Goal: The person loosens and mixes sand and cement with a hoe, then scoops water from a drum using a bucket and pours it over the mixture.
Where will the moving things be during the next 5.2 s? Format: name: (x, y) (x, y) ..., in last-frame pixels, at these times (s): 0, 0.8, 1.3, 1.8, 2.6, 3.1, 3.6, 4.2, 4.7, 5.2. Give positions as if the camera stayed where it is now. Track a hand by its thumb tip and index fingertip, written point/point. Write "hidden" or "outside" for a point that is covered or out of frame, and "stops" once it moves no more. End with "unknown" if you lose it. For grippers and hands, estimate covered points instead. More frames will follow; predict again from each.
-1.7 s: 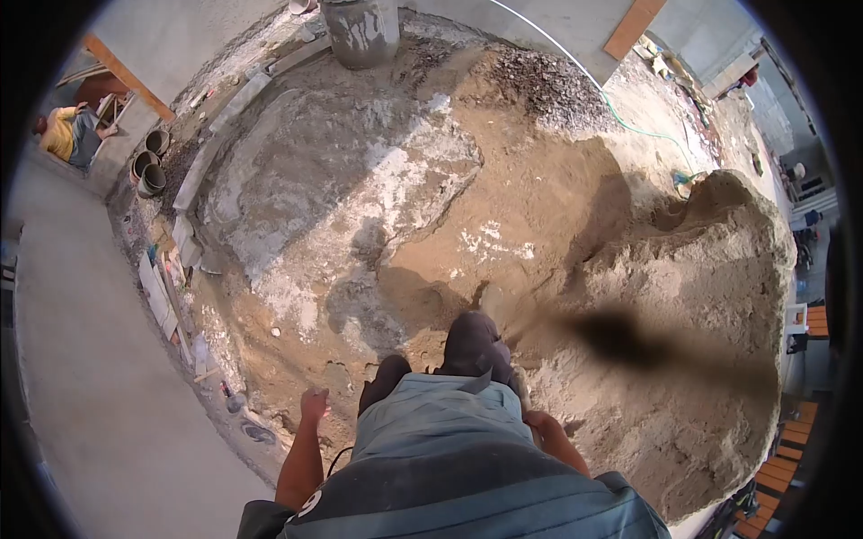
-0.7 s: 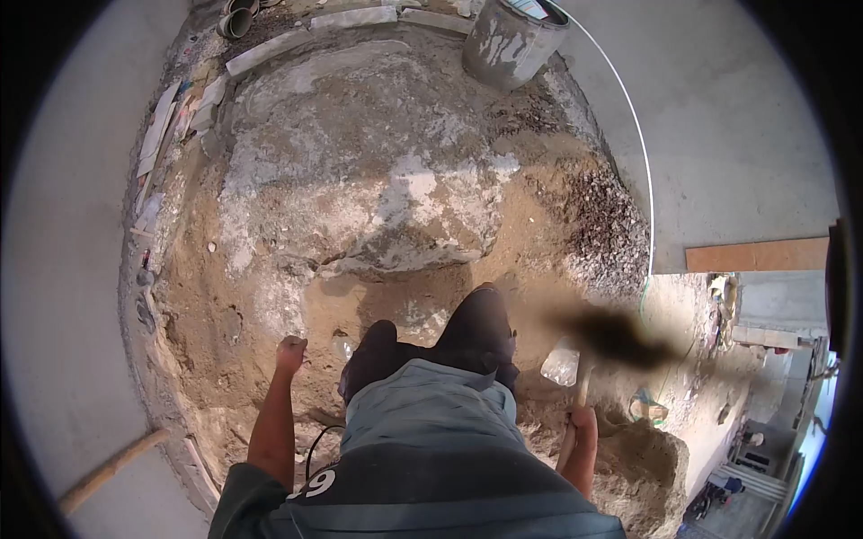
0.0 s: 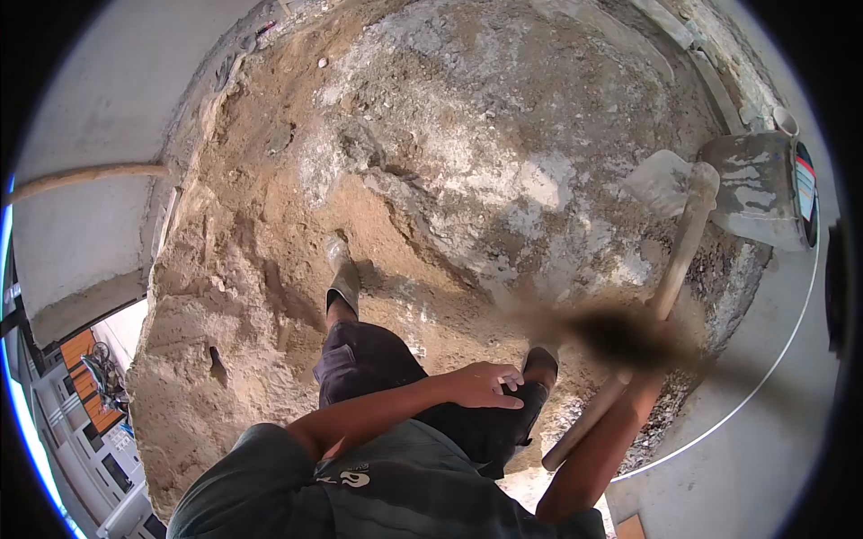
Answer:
wooden-handled hoe: (670, 286) (409, 235) (464, 238) (386, 208) (456, 205) (464, 279) (554, 303) (450, 289) (414, 197) (426, 261)
left hand: (518, 406)/(517, 383) (424, 326)/(417, 331) (426, 340)/(422, 336) (393, 284)/(393, 290) (420, 288)/(415, 287) (445, 391)/(436, 387) (477, 346)/(473, 338) (403, 347)/(398, 349) (389, 293)/(384, 291) (465, 357)/(463, 362)
right hand: (643, 304)/(646, 304) (400, 246)/(403, 248) (420, 260)/(426, 259) (383, 213)/(384, 214) (448, 198)/(451, 200) (445, 305)/(449, 305) (532, 293)/(536, 295) (455, 276)/(457, 278) (393, 185)/(401, 183) (420, 272)/(424, 271)

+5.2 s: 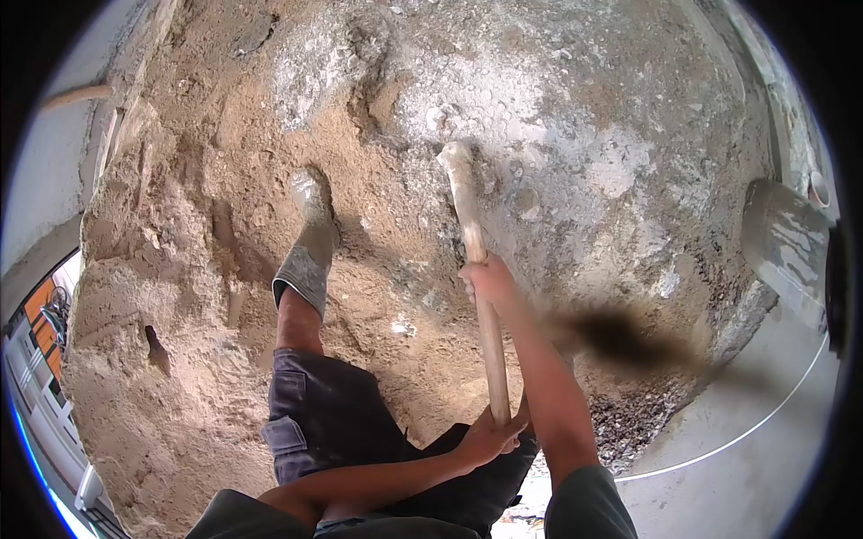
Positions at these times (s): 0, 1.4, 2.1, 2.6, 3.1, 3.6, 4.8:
wooden-handled hoe: (477, 256) (565, 347) (605, 343) (428, 297) (425, 144) (460, 240) (571, 334)
left hand: (523, 421)/(514, 419) (528, 491)/(521, 483) (464, 365)/(459, 352) (306, 372)/(292, 365) (328, 326)/(318, 312) (490, 413)/(475, 416) (546, 480)/(532, 473)
right hand: (464, 271)/(468, 268) (549, 355)/(554, 353) (595, 325)/(596, 331) (443, 265)/(447, 269) (382, 135)/(393, 141) (448, 249)/(451, 254) (553, 335)/(556, 341)

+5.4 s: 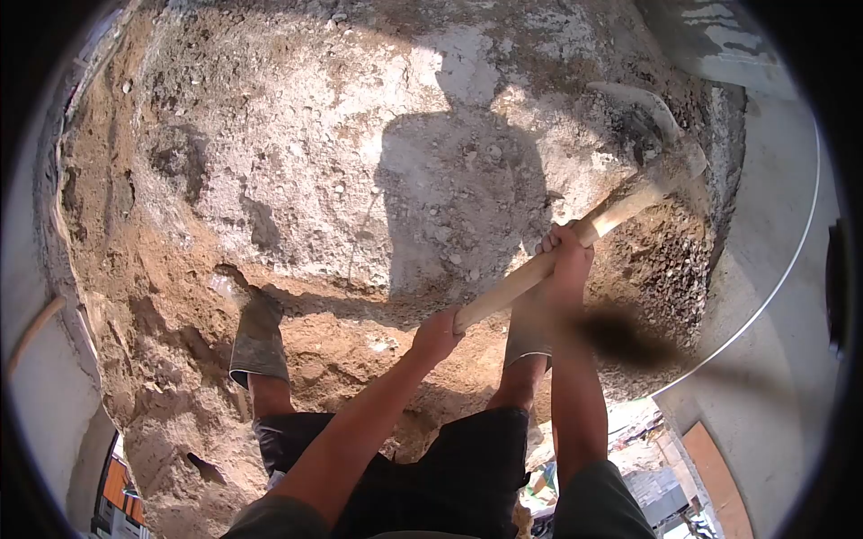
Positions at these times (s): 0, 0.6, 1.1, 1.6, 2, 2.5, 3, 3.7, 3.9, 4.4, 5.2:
wooden-handled hoe: (587, 232) (456, 222) (615, 254) (646, 181) (497, 129) (565, 243) (646, 119) (459, 449) (429, 469) (474, 118) (474, 118)
left hand: (463, 332)/(456, 312) (469, 384)/(454, 386) (623, 455)/(607, 436) (491, 233)/(486, 216) (465, 246)/(450, 241) (623, 410)/(592, 386) (502, 222)/(497, 195) outside outside outside (283, 441)/(271, 423)
right hand: (558, 227)/(564, 232) (435, 196)/(436, 202) (579, 208)/(579, 211) (634, 164)/(637, 165) (484, 105)/(485, 110) (525, 193)/(531, 199) (625, 107)/(624, 110) (443, 398)/(450, 401) (412, 392)/(421, 392) (479, 300)/(497, 287) (657, 228)/(655, 220)

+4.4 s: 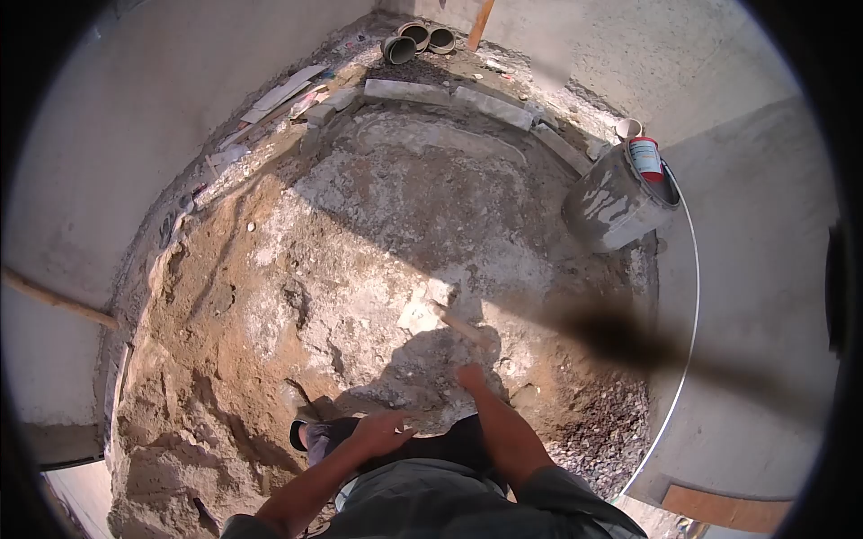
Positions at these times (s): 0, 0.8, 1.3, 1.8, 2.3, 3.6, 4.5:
wooden-handled hoe: (461, 327) (461, 327) (491, 329) (476, 320) (469, 306) stops
left hand: (415, 435)/(409, 416) (369, 411)/(364, 404) (510, 431)/(502, 432) (415, 492)/(404, 491) (417, 462)/(404, 457) (628, 260)/(615, 258) (660, 272)/(656, 277)
right hand: (455, 369)/(462, 368) (561, 355)/(564, 353) (542, 334)/(544, 336) (500, 333)/(498, 334) (554, 337)/(547, 335) (688, 328)/(683, 331) (653, 159)/(647, 152)

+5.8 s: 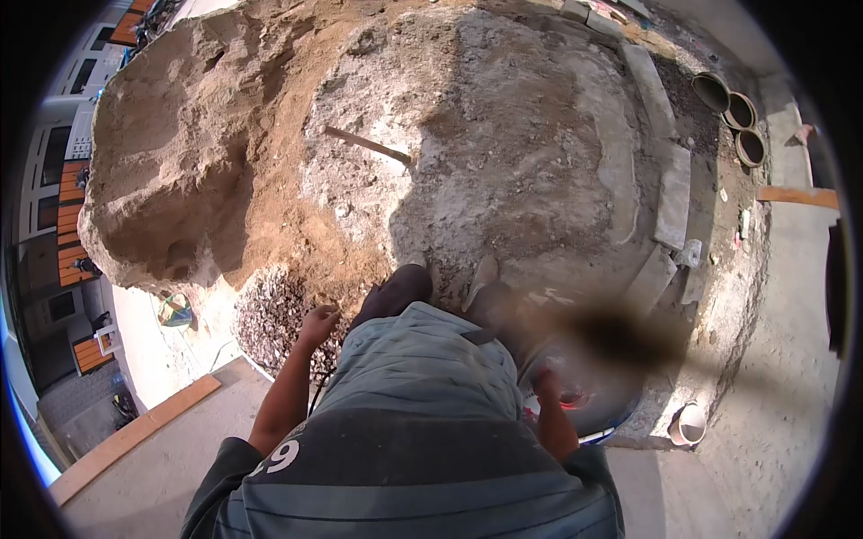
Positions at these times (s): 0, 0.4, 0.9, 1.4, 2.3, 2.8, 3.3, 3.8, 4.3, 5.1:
red and white plastic bucket: (556, 384) (558, 404) (579, 378) (448, 183) (379, 194) (374, 190) (340, 170) (310, 154) (293, 146) (343, 108)
left hand: (339, 314)/(336, 312) (342, 294)/(341, 292) (326, 291)/(327, 293) (321, 365)/(324, 365) (325, 369)/(329, 370) (320, 364)/(324, 365) (313, 355)/(317, 356) (313, 354)/(316, 356) (313, 352)/(317, 353) (308, 347)/(312, 348)
right hand: (533, 380)/(546, 374) (540, 406)/(558, 407) (547, 417)/(567, 403) (448, 218)/(445, 199) (375, 196)/(370, 192) (360, 187)/(359, 181) (322, 164)/(324, 159) (289, 141)/(292, 136) (271, 132)/(275, 129) (291, 76)/(318, 69)

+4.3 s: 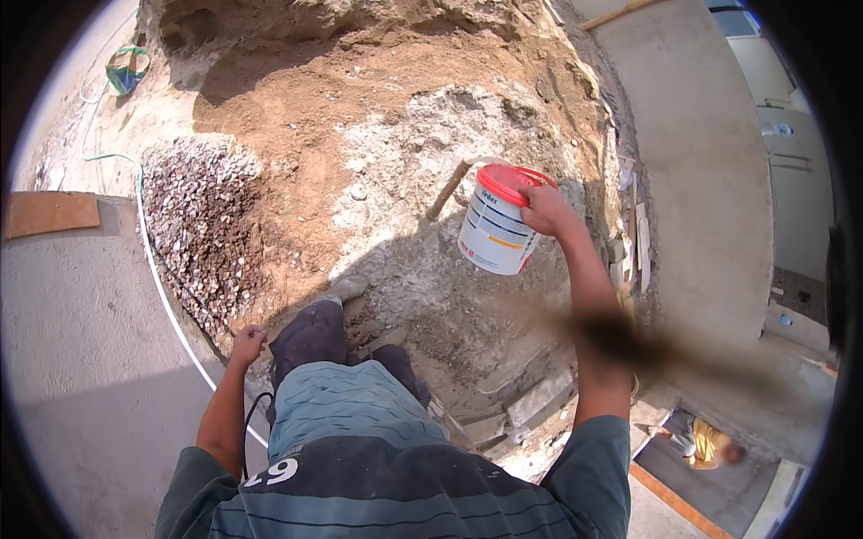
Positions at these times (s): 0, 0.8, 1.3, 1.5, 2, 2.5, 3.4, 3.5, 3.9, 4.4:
red and white plastic bucket: (504, 218) (564, 274) (672, 325) (697, 377) (564, 468) (444, 506) (430, 468) (428, 468) (433, 487) (483, 516)
left hand: (265, 332)/(263, 332) (264, 323)/(262, 322) (297, 359)/(295, 358) (305, 365)/(301, 363) (381, 316)/(375, 308) (424, 320)/(419, 312) (324, 350)/(315, 340) (353, 369)/(345, 360) (360, 335)/(353, 329) (355, 318)/(350, 312)
right hand: (530, 209)/(520, 194) (595, 231)/(594, 239) (719, 303)/(704, 295) (724, 374)/(717, 361) (572, 498)/(571, 488) (445, 494)/(447, 492) (428, 452)/(427, 449) (423, 453)/(421, 451) (419, 475)/(426, 473) (467, 532)/(477, 528)

